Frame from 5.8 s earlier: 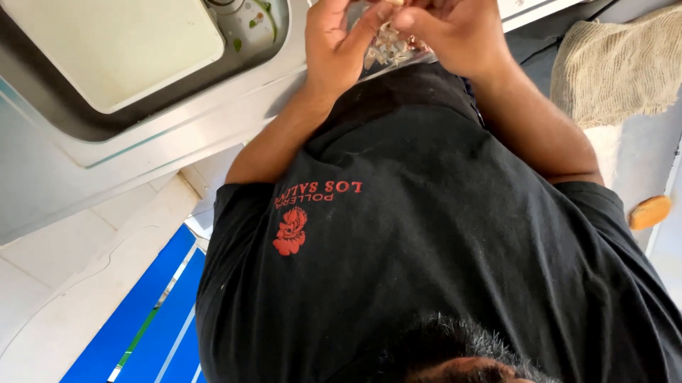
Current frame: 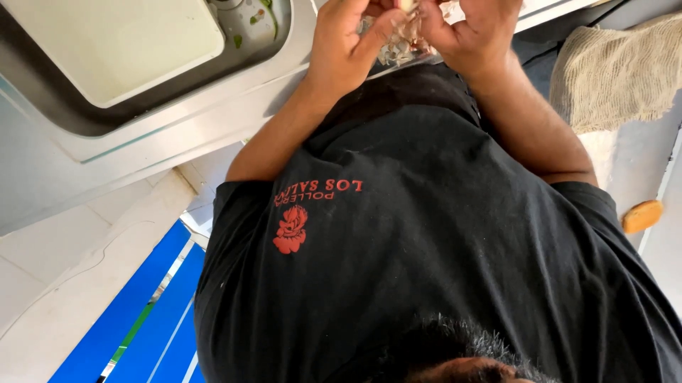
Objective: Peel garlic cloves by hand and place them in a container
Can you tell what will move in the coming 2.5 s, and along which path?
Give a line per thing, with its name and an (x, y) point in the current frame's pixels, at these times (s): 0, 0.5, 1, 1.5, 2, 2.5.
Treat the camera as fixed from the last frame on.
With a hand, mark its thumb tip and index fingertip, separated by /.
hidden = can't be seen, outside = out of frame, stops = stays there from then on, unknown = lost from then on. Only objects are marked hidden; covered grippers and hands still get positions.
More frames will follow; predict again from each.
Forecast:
garlic clove: (406, 4) (383, 15) (364, 24) (202, 127) (295, 53) (431, 52)
left hand: (399, 10)/(397, 6) (382, 1)/outside (360, 33)/(363, 16) (203, 130)/(202, 124) (290, 70)/(288, 52) (432, 69)/(447, 56)

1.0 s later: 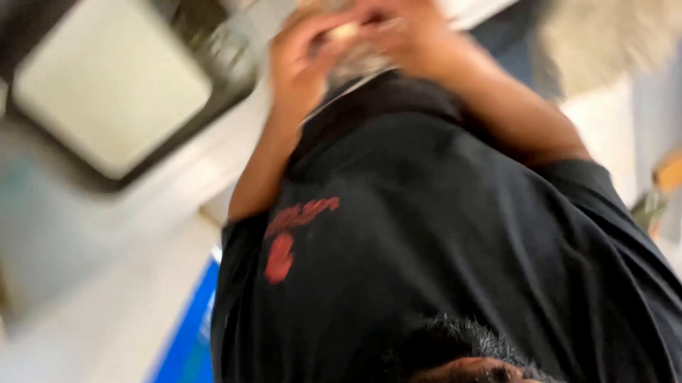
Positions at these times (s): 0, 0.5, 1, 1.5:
garlic clove: (343, 32) (199, 140) (281, 64) (406, 53)
left hand: (338, 40)/(341, 25) (200, 142)/(200, 136) (277, 80)/(275, 64) (405, 69)/(420, 55)
right hand: (351, 33)/(347, 30) (211, 140)/(200, 132) (284, 62)/(274, 63) (422, 47)/(424, 50)

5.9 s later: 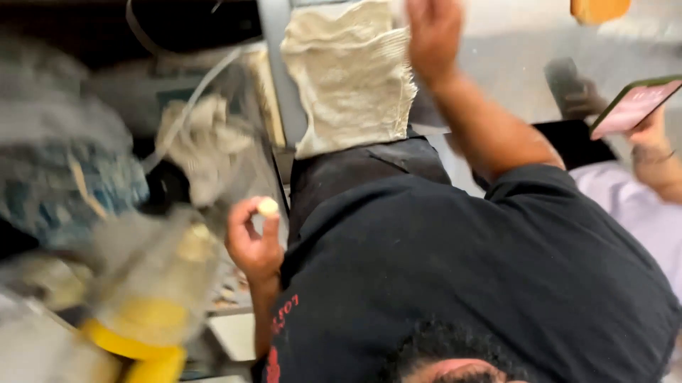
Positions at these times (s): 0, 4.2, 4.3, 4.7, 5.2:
garlic clove: (267, 207) hidden hidden (242, 307) (247, 317)
left hand: (269, 212)/(257, 202) (240, 324)/(250, 310) (238, 329)/(250, 312) (241, 344)/(245, 332) (249, 337)/(240, 334)

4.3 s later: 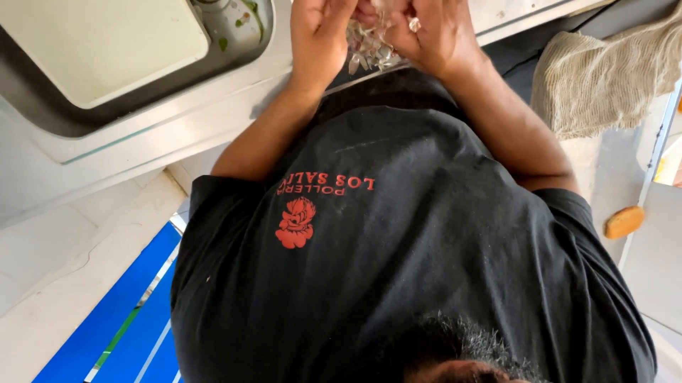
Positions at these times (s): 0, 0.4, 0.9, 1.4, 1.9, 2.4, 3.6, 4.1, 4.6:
garlic clove: hidden outside (392, 2) outside outside (392, 9) (398, 3) (403, 7) outside
left hand: outside/(365, 7) outside/(367, 3) (397, 12)/outside outside (391, 2)/outside (393, 15)/outside (390, 12)/outside (398, 18)/outside (393, 9)/outside

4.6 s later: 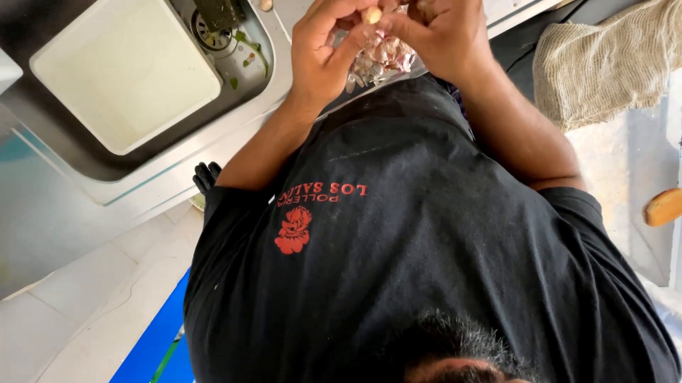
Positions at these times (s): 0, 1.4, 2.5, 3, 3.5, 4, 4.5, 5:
garlic clove: (372, 15) (375, 54) (333, 30) outside outside (443, 22) (418, 25) (393, 28)
left hand: (370, 23)/(370, 3) (373, 54)/(377, 41) (336, 37)/(333, 31) outside/(415, 15) outside (460, 27)/(445, 19) (397, 31)/(392, 52) (401, 38)/(400, 22)
right hand: (378, 18)/(415, 35) (395, 44)/(393, 51) (387, 19)/(394, 15) (449, 8)/outside (455, 9)/outside (436, 23)/(442, 3) (431, 13)/(422, 20) (394, 18)/(410, 9)

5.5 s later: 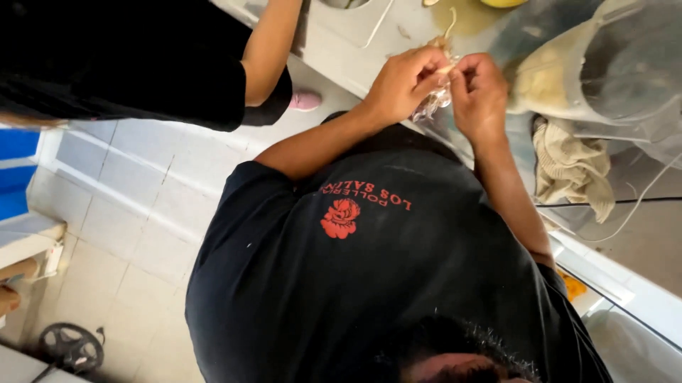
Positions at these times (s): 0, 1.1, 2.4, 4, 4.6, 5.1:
garlic clove: (445, 69) (444, 69) (469, 119) hidden hidden hidden
left hand: (447, 74)/(442, 70) (441, 74)/(445, 62) (464, 114)/(452, 111) (429, 11)/(420, 29) (406, 25)/(399, 24) (400, 64)/(392, 63)
right hand: (457, 70)/(458, 72) (452, 68)/(454, 74) (479, 127)/(479, 134) (440, 69)/(452, 66) (565, 157)/(554, 169) (433, 87)/(425, 92)

